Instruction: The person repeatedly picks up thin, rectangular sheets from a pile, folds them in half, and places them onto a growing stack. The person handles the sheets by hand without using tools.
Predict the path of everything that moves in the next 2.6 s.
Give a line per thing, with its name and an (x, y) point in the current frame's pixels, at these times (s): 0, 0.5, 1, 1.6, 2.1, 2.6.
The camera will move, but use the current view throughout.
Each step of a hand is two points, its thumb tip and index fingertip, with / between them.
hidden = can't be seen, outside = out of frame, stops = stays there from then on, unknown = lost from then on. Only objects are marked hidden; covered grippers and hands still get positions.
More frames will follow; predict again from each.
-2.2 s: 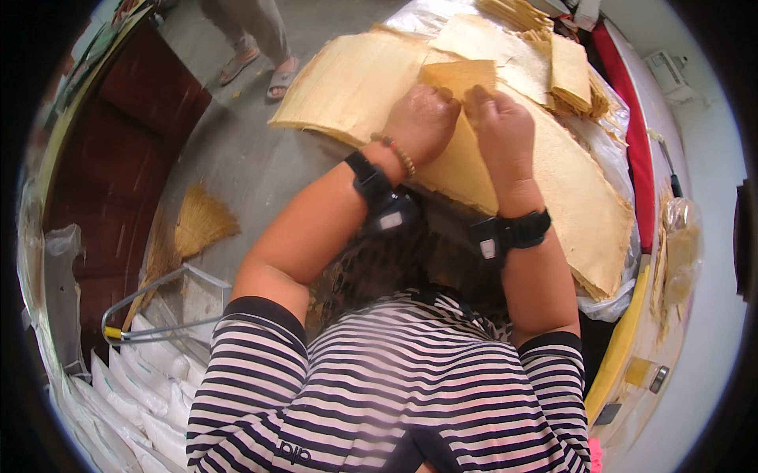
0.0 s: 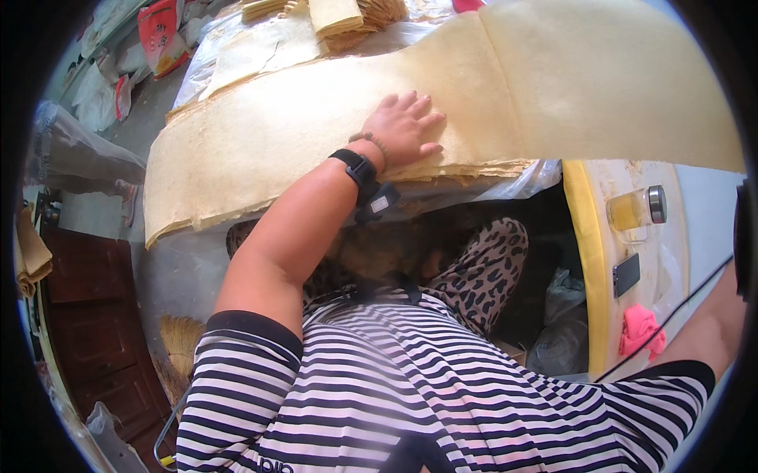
thin pale yellow rectangular sheet: hidden hidden hidden (220, 176) (222, 187) (240, 167)
left hand: (435, 145)/(438, 119) (437, 148)/(439, 118) (421, 184)/(425, 162) (208, 226)/(217, 219) (205, 192)/(218, 185) (200, 180)/(216, 175)

